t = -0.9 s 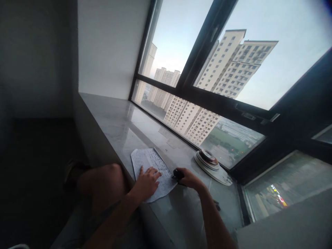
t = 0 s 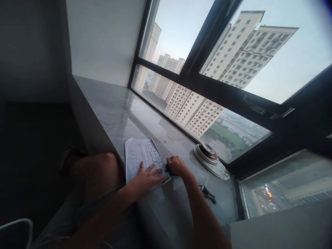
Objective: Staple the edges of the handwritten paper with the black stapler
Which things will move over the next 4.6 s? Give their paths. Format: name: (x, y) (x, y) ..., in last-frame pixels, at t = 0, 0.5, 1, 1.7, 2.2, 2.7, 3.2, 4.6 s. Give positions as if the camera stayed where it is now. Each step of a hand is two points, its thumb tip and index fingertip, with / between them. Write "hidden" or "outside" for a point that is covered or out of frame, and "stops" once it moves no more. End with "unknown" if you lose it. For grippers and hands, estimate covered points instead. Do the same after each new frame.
handwritten paper: (145, 162) (143, 161) (142, 163) (149, 161) (151, 156) (158, 162) (162, 163) (162, 163)
black stapler: (170, 168) (172, 169) (168, 169) (176, 168) (170, 183) (170, 192) (168, 193) (192, 194)
left hand: (152, 182)/(167, 180) (153, 183)/(166, 179) (153, 182)/(165, 179) (145, 175)/(156, 177) (153, 169)/(157, 167) (159, 176)/(164, 173) (151, 160)/(156, 160) (167, 195)/(173, 200)
right hand: (166, 166)/(168, 163) (166, 167)/(168, 164) (164, 166)/(167, 164) (176, 172)/(177, 168) (174, 191)/(176, 187) (180, 192)/(175, 188) (172, 198)/(174, 186) (191, 196)/(195, 193)

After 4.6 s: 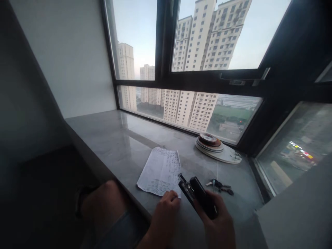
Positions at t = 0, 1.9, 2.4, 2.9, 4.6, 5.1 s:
black stapler: (199, 196) hidden hidden (173, 207) (176, 207) (176, 213)
left hand: (178, 204)/(185, 208) (168, 174)/(169, 176) (168, 191)/(168, 187) (169, 199)/(173, 200) (157, 205)/(157, 207) unknown

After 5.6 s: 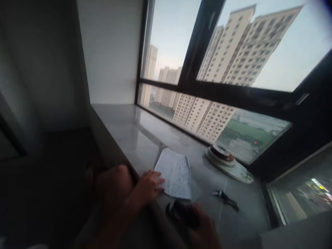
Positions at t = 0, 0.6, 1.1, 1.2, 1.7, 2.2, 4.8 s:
handwritten paper: (173, 173) (172, 175) (168, 177) (166, 175) (169, 180) (169, 182) (162, 173)
black stapler: (183, 214) (192, 209) (199, 207) (195, 201) (192, 200) hidden (183, 194)
left hand: (163, 191)/(166, 182) (163, 199)/(167, 188) (162, 190)/(166, 185) (164, 194)/(173, 190) (164, 203)/(180, 203) (164, 206)/(181, 208) (169, 173)/(173, 173)
right hand: (179, 215)/(179, 211) (190, 210)/(189, 204) (202, 210)/(199, 196) (198, 207)/(194, 194) (185, 195)/(189, 202) unknown

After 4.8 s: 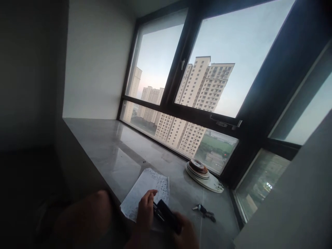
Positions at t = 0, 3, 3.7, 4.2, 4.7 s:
handwritten paper: (146, 194) (151, 204) (152, 199) stops
black stapler: (167, 215) (179, 226) (175, 230) stops
small strip of staples: (144, 163) (144, 163) (145, 163) (145, 163) (160, 193)
left hand: (154, 193)/(156, 193) (141, 209)/(144, 214) unknown
right hand: (168, 225)/(168, 214) (186, 241)/(181, 225) (180, 238)/(176, 223) (180, 238)/(175, 223) (177, 237)/(172, 223)

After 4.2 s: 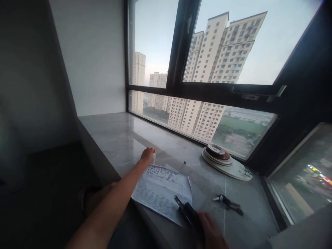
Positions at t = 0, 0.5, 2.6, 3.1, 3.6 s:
black stapler: (190, 216) (190, 219) hidden hidden (181, 247)
small strip of staples: (154, 151) (167, 189) hidden hidden hidden
left hand: (159, 149)/(157, 149) (169, 189)/(169, 186) unknown

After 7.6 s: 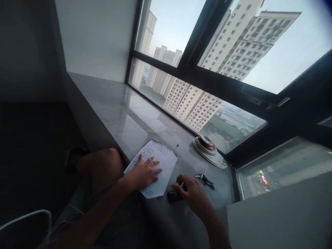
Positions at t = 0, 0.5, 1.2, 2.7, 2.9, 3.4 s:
handwritten paper: (152, 167) (156, 152) (155, 156) (146, 167) (147, 170) (146, 166)
black stapler: (175, 194) (176, 188) (181, 182) (169, 173) (167, 176) (169, 173)
left hand: (157, 179)/(163, 171) (157, 166)/(159, 158) (151, 165)/(156, 162) (162, 184)/(167, 170) (163, 183)/(166, 167) (160, 180)/(165, 168)
right hand: (173, 181)/(178, 186) (178, 194)/(176, 177) (180, 183)/(180, 174) (173, 171)/(169, 165) (173, 173)/(168, 168) (170, 173)/(167, 167)

